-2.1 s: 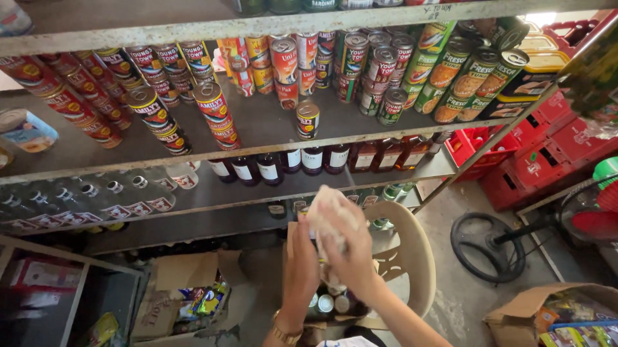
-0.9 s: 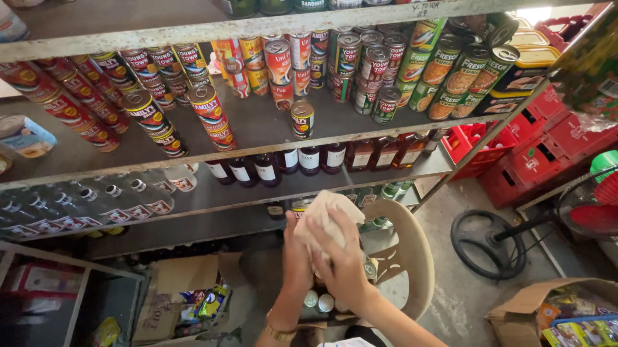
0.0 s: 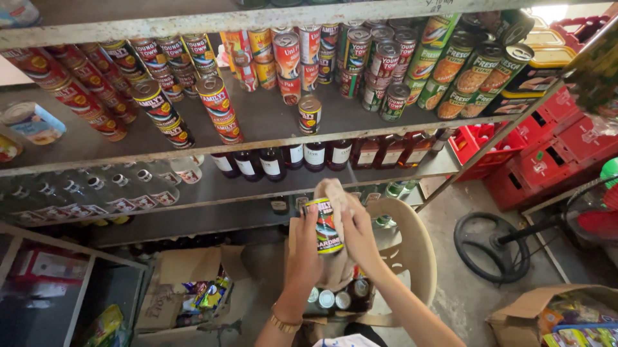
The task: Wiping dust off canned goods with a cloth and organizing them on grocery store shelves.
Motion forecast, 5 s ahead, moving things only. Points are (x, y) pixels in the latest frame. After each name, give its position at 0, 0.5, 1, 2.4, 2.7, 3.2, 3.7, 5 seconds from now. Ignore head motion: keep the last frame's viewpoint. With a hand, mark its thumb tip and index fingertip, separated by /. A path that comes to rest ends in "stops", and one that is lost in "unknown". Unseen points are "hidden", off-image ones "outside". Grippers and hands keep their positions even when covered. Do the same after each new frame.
beige wiping cloth: (335, 207) (334, 206) (337, 207) (328, 219) (330, 219) (343, 216) (318, 216) (340, 278)
black and yellow Family's sardine can: (323, 227) (321, 226) (323, 233) (314, 234) (314, 233) (305, 227) (310, 233) (319, 279)
left hand: (306, 211)/(322, 210) (312, 213)/(321, 211) (339, 243)/(326, 212) (297, 214)/(319, 214) (293, 215)/(311, 213) (290, 218)/(302, 212) (288, 224)/(305, 220) (323, 275)/(314, 271)
right hand: (343, 207)/(333, 195) (342, 211)/(341, 186) (340, 225)/(333, 214) (323, 244)/(313, 228) (336, 240)/(321, 225) (347, 234)/(342, 217) (324, 206)/(317, 197) (335, 267)/(344, 255)

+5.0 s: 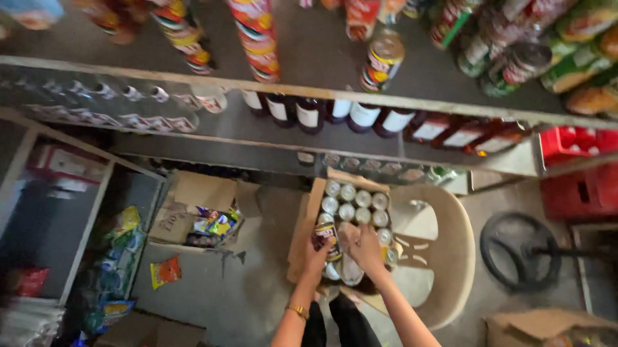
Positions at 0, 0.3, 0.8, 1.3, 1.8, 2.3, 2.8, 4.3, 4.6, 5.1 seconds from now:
black and yellow Family's sardine can: (326, 239) (284, 184) outside outside outside outside outside outside outside outside
stack of two black Family's sardine cans: (183, 35) (183, 35) (183, 35) (161, 13) (168, 14) outside outside outside outside outside
left hand: (331, 237)/(324, 229) (302, 187)/(286, 167) (136, 35)/outside outside outside (139, 21)/outside (119, 12)/outside outside outside (231, 62)/(227, 50)
right hand: (347, 234)/(360, 224) (302, 205)/(303, 171) (127, 34)/outside outside outside (159, 23)/outside (138, 14)/outside outside outside (248, 65)/(240, 53)

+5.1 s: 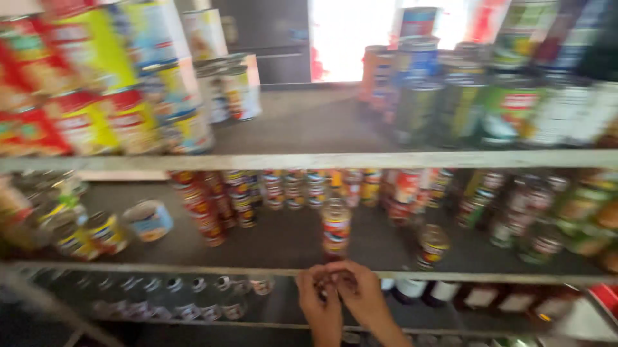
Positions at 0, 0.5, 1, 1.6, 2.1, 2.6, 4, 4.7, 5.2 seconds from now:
black and yellow Family's sardine can: (432, 246) (433, 247) outside outside hidden hidden outside outside outside
left hand: (327, 276)/(324, 268) (453, 250)/(433, 231) outside outside outside outside outside outside outside
right hand: (337, 276)/(331, 268) (449, 262)/(450, 238) outside outside outside outside outside outside outside

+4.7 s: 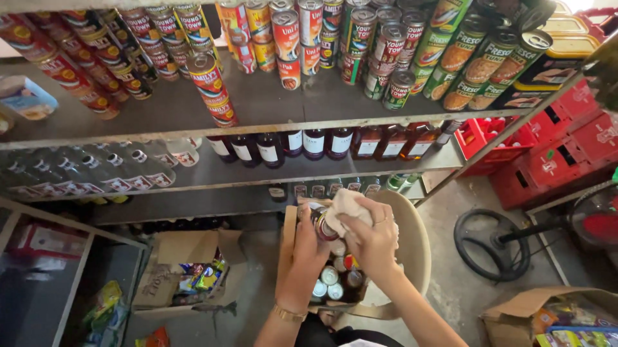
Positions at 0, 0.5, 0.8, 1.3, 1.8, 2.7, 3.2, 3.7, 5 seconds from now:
beige wiping cloth: (346, 212) (346, 210) (351, 222) (380, 196) (338, 185) (334, 198) (343, 201) (338, 203) (334, 223)
black and yellow Family's sardine can: (323, 224) (331, 227) (319, 218) (319, 215) (334, 230) (336, 236) (336, 240) (335, 240) (322, 224)
left hand: (304, 207)/(323, 204) (311, 209)/(328, 206) (303, 207)/(322, 205) (313, 207)/(315, 202) (311, 218)/(326, 209) (324, 220)/(338, 216) (318, 221)/(331, 211) (313, 217)/(330, 208) (305, 222)/(323, 222)
right hand: (348, 232)/(341, 216) (351, 230)/(340, 217) (357, 243)/(344, 234) (383, 216)/(378, 200) (347, 196)/(333, 185) (341, 220)/(334, 207) (341, 219)/(353, 197) (343, 217)/(349, 198) (341, 231)/(347, 212)

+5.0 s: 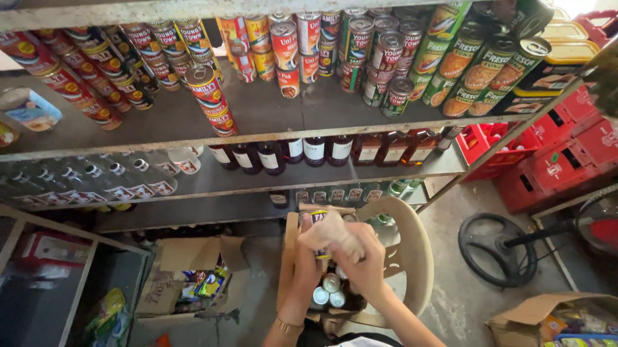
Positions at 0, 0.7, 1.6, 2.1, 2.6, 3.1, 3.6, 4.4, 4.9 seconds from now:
beige wiping cloth: (330, 234) (322, 231) (354, 228) (329, 248) (328, 240) (338, 234) stops
black and yellow Family's sardine can: (321, 234) (324, 254) (313, 243) (323, 241) (320, 243) (315, 229) (316, 227) (327, 247) (327, 248)
left hand: (303, 232)/(322, 232) (306, 231)/(324, 226) (296, 223)/(316, 226) (300, 225)/(325, 226) (295, 225)/(322, 223) (319, 245)/(301, 212) (322, 239)/(305, 213) (341, 255)/(333, 226) (335, 253)/(321, 225)
right hand: (338, 242)/(344, 222) (321, 246)/(327, 223) (358, 238)/(349, 219) (325, 265)/(326, 242) (333, 262)/(322, 236) (339, 245)/(337, 224) (339, 245)/(334, 225) (340, 249)/(328, 234) (335, 244)/(325, 229)

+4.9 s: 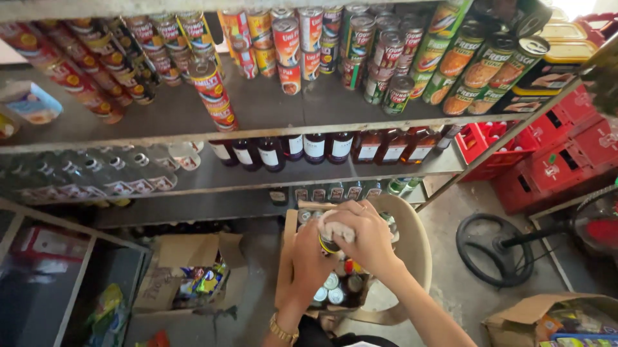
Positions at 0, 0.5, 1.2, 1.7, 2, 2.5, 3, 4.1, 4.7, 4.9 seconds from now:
beige wiping cloth: (336, 227) (320, 249) (325, 270) (311, 258) hidden hidden hidden hidden hidden hidden
black and yellow Family's sardine can: (328, 243) (307, 275) (306, 276) (286, 193) (264, 108) (229, 93) (220, 94) (216, 97) stops
stack of two red Family's sardine cans: (214, 96) (214, 96) (214, 96) (214, 96) (214, 96) (180, 72) (178, 71) (177, 81) stops
orange-red Uni-Pak can: (287, 41) (287, 41) (287, 41) (287, 41) (287, 41) (287, 41) (287, 41) (287, 41) (277, 23) (302, 44)
left hand: (336, 248)/(323, 220) (312, 263)/(316, 256) (314, 271)/(305, 264) (297, 199)/(275, 179) (240, 136)/(226, 124) (210, 106)/(181, 90) (205, 106)/(174, 90) (305, 42)/(283, 33) (273, 44)/(255, 32) (270, 45)/(253, 32)
right hand: (337, 239)/(327, 224) (324, 262)/(320, 232) (329, 269)/(327, 254) (293, 218)/(291, 194) (256, 130)/(265, 114) (235, 112)/(237, 94) (229, 113)/(230, 96) (317, 43)/(314, 33) (278, 74)/(274, 63) (289, 59)/(293, 46)

